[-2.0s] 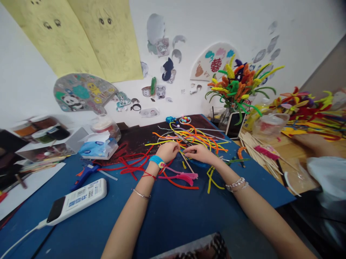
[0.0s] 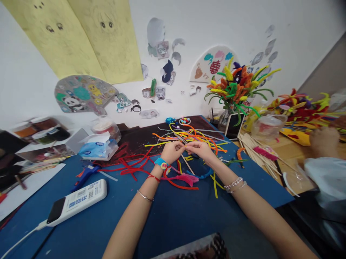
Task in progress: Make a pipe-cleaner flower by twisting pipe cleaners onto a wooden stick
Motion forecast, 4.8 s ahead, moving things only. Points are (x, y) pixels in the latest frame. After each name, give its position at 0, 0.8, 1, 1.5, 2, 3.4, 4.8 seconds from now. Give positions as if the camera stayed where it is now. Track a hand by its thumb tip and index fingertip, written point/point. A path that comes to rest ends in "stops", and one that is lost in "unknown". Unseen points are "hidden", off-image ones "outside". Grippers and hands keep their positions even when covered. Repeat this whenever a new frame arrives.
short yellow pipe cleaner: (185, 146) (187, 145) (186, 145) (187, 151) (186, 154) (185, 147) (186, 145)

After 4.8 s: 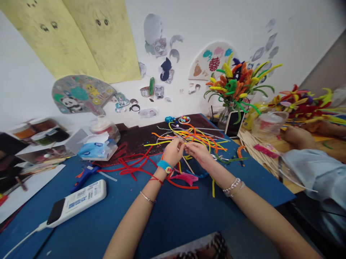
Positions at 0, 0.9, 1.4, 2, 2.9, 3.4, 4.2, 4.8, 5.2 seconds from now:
short yellow pipe cleaner: (185, 144) (187, 140) (186, 143) (191, 139) (187, 138) (187, 139) (188, 139) stops
left hand: (184, 145)/(184, 145) (184, 141)/(185, 138) (186, 144)/(185, 146) (186, 136)/(187, 145) (188, 139)/(187, 141) (186, 140)/(187, 142) (188, 142)/(189, 142) stops
right hand: (187, 145)/(185, 145) (191, 142)/(189, 142) (191, 141)/(190, 142) (196, 139)/(195, 137) (190, 143)/(189, 143) (190, 142)/(189, 141) (190, 143)/(189, 143) (191, 143)/(190, 147) (191, 140)/(194, 150)

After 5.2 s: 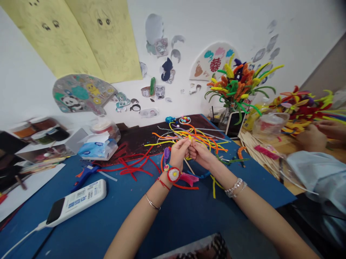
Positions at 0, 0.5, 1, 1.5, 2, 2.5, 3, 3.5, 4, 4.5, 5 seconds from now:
short yellow pipe cleaner: (191, 140) (188, 140) (187, 143) (187, 144) (186, 143) stops
left hand: (191, 141)/(191, 141) (187, 140)/(189, 139) (187, 141)/(189, 141) (186, 140)/(189, 142) (186, 141)/(187, 143) (184, 141)/(185, 142) (184, 144)/(186, 142) (184, 145)/(182, 148) (185, 147)/(185, 145) (184, 146)/(182, 149) (184, 147)/(184, 149)
right hand: (192, 141)/(194, 150) (190, 144)/(193, 150) (190, 146)/(193, 151) (189, 146)/(192, 152) (186, 148)/(186, 154) (187, 147)/(184, 151) (188, 147)/(187, 150) (185, 148)/(185, 152) stops

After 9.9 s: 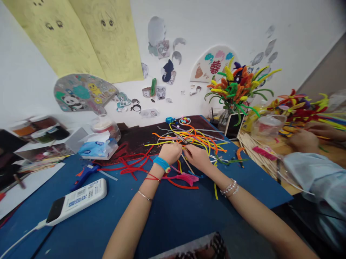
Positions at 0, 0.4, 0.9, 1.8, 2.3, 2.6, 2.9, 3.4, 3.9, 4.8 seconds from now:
short yellow pipe cleaner: (183, 147) (183, 148) (183, 147) (187, 153) (187, 151) (187, 150) (185, 150) (183, 152) (184, 151) (184, 154)
left hand: (184, 149)/(179, 151) (183, 151)/(180, 152) (183, 148)/(180, 150) (180, 163)/(181, 160) (178, 163)/(180, 164) (176, 161)/(178, 163) (184, 153)/(183, 156) (186, 153)/(182, 156) (185, 152)/(183, 154) (183, 154)/(182, 156)
right hand: (186, 150)/(185, 152) (186, 152)/(187, 154) (187, 151)/(187, 153) (189, 153)/(189, 156) (190, 151)/(190, 154) (189, 152)/(189, 154) (188, 152)/(186, 150) (187, 154)/(185, 153) (188, 153)/(187, 154) (188, 158)/(187, 160)

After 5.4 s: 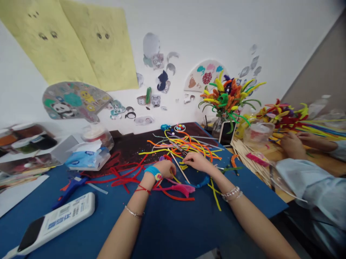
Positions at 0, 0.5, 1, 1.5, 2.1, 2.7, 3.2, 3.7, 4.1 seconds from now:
short yellow pipe cleaner: (183, 162) (185, 158) (178, 160) (174, 162) (177, 164) (177, 169) (178, 170) (174, 162) (174, 162)
short yellow pipe cleaner: (176, 179) (181, 161) (175, 160) (170, 159) (171, 161) (174, 163) (175, 164) (172, 162) (172, 161)
left hand: (172, 177)/(175, 176) (179, 164)/(178, 165) (172, 157)/(173, 155) (166, 158)/(168, 156) (169, 160)/(172, 159) (174, 164)/(175, 164) (176, 166)/(176, 164) (171, 161)/(171, 161) (171, 161)/(171, 161)
right hand: (185, 162)/(183, 163) (186, 156)/(179, 159) (182, 159)/(178, 157) (178, 165)/(176, 161) (180, 164)/(178, 163) (178, 165)/(177, 163) (179, 167)/(177, 166) (176, 166)/(174, 163) (177, 167)/(171, 164)

